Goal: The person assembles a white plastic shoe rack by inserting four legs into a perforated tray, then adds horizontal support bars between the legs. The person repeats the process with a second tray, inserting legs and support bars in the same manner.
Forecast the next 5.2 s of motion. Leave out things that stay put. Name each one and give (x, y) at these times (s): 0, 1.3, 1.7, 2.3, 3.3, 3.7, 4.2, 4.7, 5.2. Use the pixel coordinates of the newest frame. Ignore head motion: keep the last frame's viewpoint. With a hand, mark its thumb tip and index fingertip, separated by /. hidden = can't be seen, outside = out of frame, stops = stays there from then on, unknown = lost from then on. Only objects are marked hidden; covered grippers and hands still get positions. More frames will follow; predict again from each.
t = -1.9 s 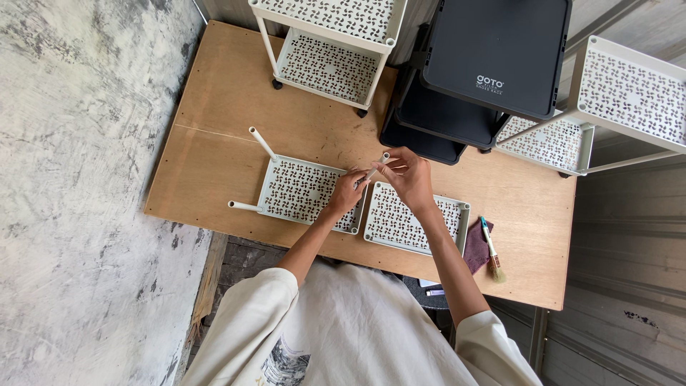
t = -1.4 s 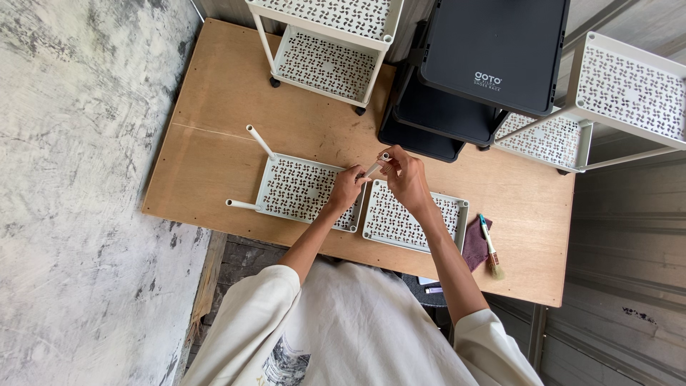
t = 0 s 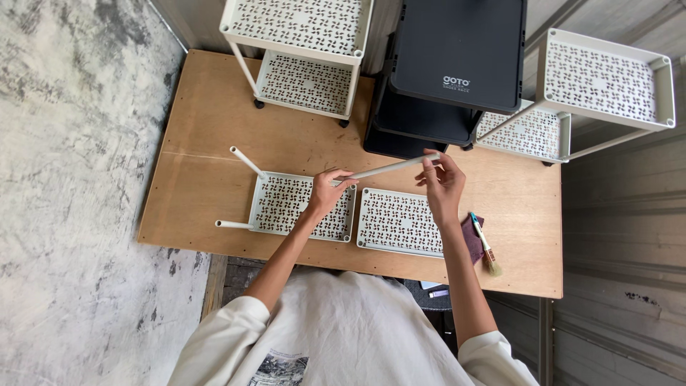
white plastic tube: (388, 168) (414, 251) (416, 248) hidden hidden hidden hidden hidden hidden
left hand: (356, 182)/(353, 174) (384, 248)/(382, 240) (385, 248)/(383, 238) (322, 237)/(314, 230) (231, 241)/(227, 237) (229, 242)/(227, 240) (233, 240)/(228, 238) (239, 238)/(239, 240) (242, 237)/(243, 240)
right hand: (425, 161)/(424, 154) (448, 252)/(457, 252) (449, 252)/(457, 250) (349, 215)/(348, 205) (194, 257)/(199, 235) (201, 249)/(206, 241) (197, 250)/(204, 245) stops

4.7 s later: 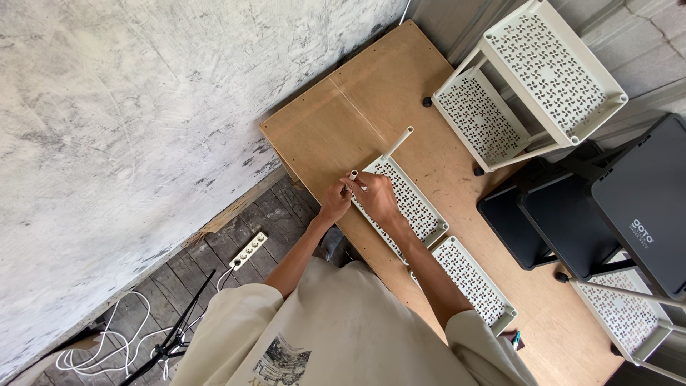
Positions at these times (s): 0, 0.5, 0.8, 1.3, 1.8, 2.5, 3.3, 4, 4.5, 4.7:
right hand: (346, 181)/(349, 177) (350, 184)/(348, 181) (346, 181)/(355, 182) (350, 187)/(350, 168) (338, 173)/(353, 189) (343, 169)/(353, 190) (349, 171)/(352, 193) (350, 182)/(355, 177) (348, 186)/(352, 170) (353, 186)/(352, 182)

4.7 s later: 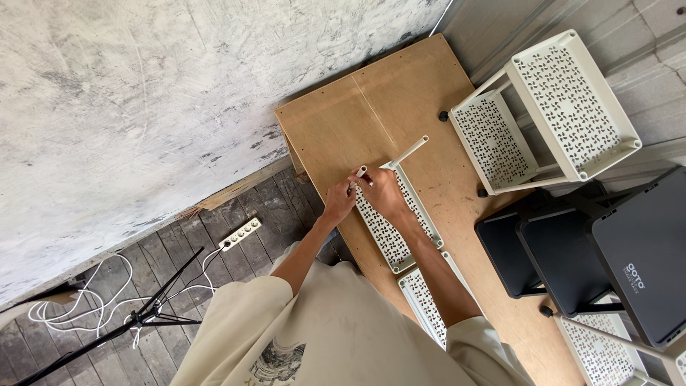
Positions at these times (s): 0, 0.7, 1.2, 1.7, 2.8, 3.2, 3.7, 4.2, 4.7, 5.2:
white plastic tube: (356, 180) (353, 179) (354, 178) (355, 175) (457, 256) (432, 316) (416, 318) (411, 322) (411, 313) (411, 313)
left hand: (355, 186)/(351, 188) (349, 190)/(347, 186) (347, 189)/(347, 184) (349, 187)/(346, 184) (450, 244)/(454, 235) (443, 306)/(446, 301) (430, 306)/(433, 304) (423, 306)/(425, 304) (434, 304)/(441, 295) (416, 235)/(427, 222)
right hand: (354, 179)/(354, 175) (349, 180)/(357, 175) (350, 176)/(359, 175) (351, 177)/(358, 173) (515, 293)/(521, 289) (490, 363)/(489, 368) (471, 366)/(471, 377) (467, 366)/(470, 374) (479, 365)/(480, 367) (464, 268)/(466, 266)

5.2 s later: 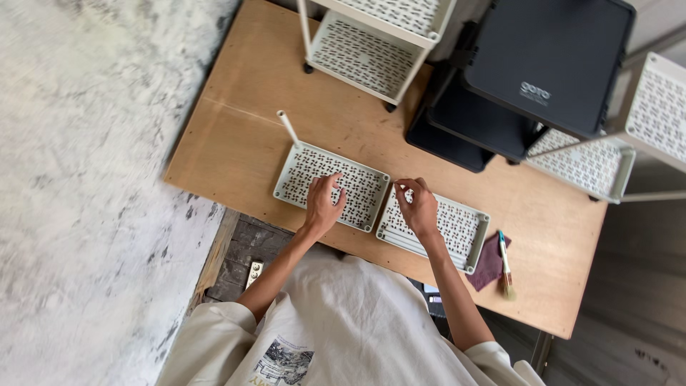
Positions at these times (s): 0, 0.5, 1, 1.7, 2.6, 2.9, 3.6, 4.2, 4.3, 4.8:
white plastic tube: (289, 130) (289, 130) (288, 133) (286, 133) (286, 135) (283, 133) (280, 133) (285, 126) (295, 123) (390, 144)
left hand: (343, 191)/(340, 175) (296, 154)/(280, 139) (292, 147)/(287, 143) (289, 148)/(287, 145) (291, 147)/(285, 148) (292, 148)/(286, 149) (291, 146)/(284, 147) (294, 144)/(285, 139) (298, 144)/(284, 135) (350, 154)/(350, 143)
right hand: (396, 187)/(398, 183) (279, 135)/(283, 111) (271, 125)/(277, 124) (266, 127)/(271, 120) (276, 131)/(275, 124) (271, 131)/(279, 122) (269, 130)/(275, 123) (285, 122)/(279, 110) (298, 118)/(294, 105) (417, 140)/(420, 134)

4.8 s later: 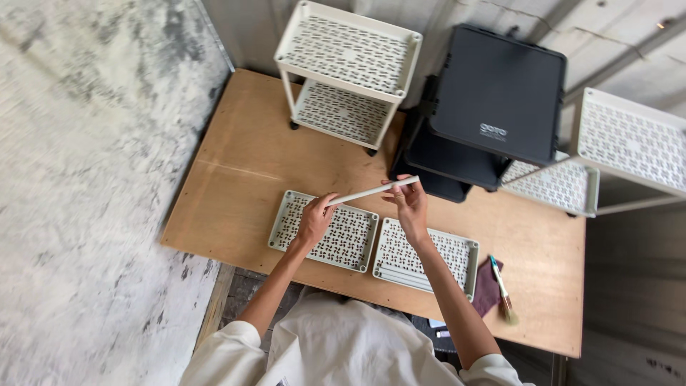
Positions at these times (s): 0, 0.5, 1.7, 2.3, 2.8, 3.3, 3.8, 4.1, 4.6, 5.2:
white plastic tube: (371, 192) (459, 232) (463, 271) (457, 258) (457, 258) (451, 244) (445, 262) hidden hidden hidden
left hand: (337, 204)/(336, 194) (412, 231)/(414, 224) (413, 267)/(411, 261) (384, 243)/(383, 234) (337, 234)/(337, 226) (390, 264)/(391, 257) (410, 288)/(417, 256) (407, 296)/(414, 270) (414, 299)/(416, 275) (412, 298)/(412, 280)
right hand: (395, 186)/(397, 179) (486, 239)/(486, 234) (480, 277)/(487, 280) (495, 276)/(500, 273) (482, 268)/(490, 262) (449, 263)/(453, 242) (431, 285)/(439, 264) (418, 310)/(432, 272) (421, 304)/(433, 283) (420, 301)/(432, 282)

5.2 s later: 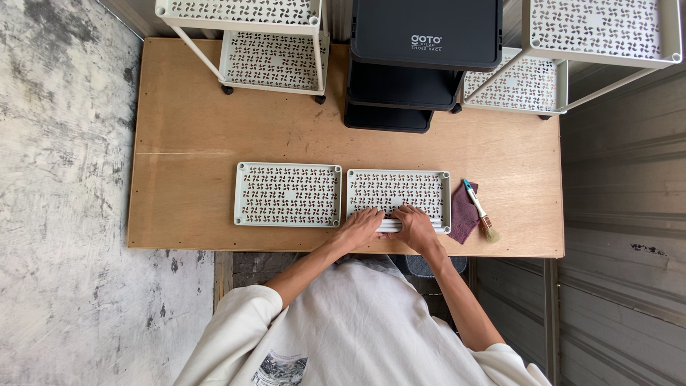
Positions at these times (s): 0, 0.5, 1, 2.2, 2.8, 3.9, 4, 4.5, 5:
bundle of white plastic tubes: (390, 224) (387, 224) (353, 218) (270, 213) (272, 216) (270, 217) (271, 216) (275, 219) (277, 218)
left hand: (380, 236)/(377, 219) (380, 237)/(379, 218) (347, 233)/(347, 220) (255, 224)/(256, 209) (253, 222)/(256, 208) (243, 215)/(251, 206) (245, 216)/(252, 207) (249, 205)/(243, 215) (250, 216)/(248, 211)
right hand: (385, 238)/(394, 217) (384, 242)/(392, 221) (358, 235)/(362, 222) (282, 225)/(283, 208) (280, 222)/(282, 208) (279, 220)/(283, 207) (281, 219)/(282, 207) (284, 212)/(286, 209) (292, 219)/(294, 209)

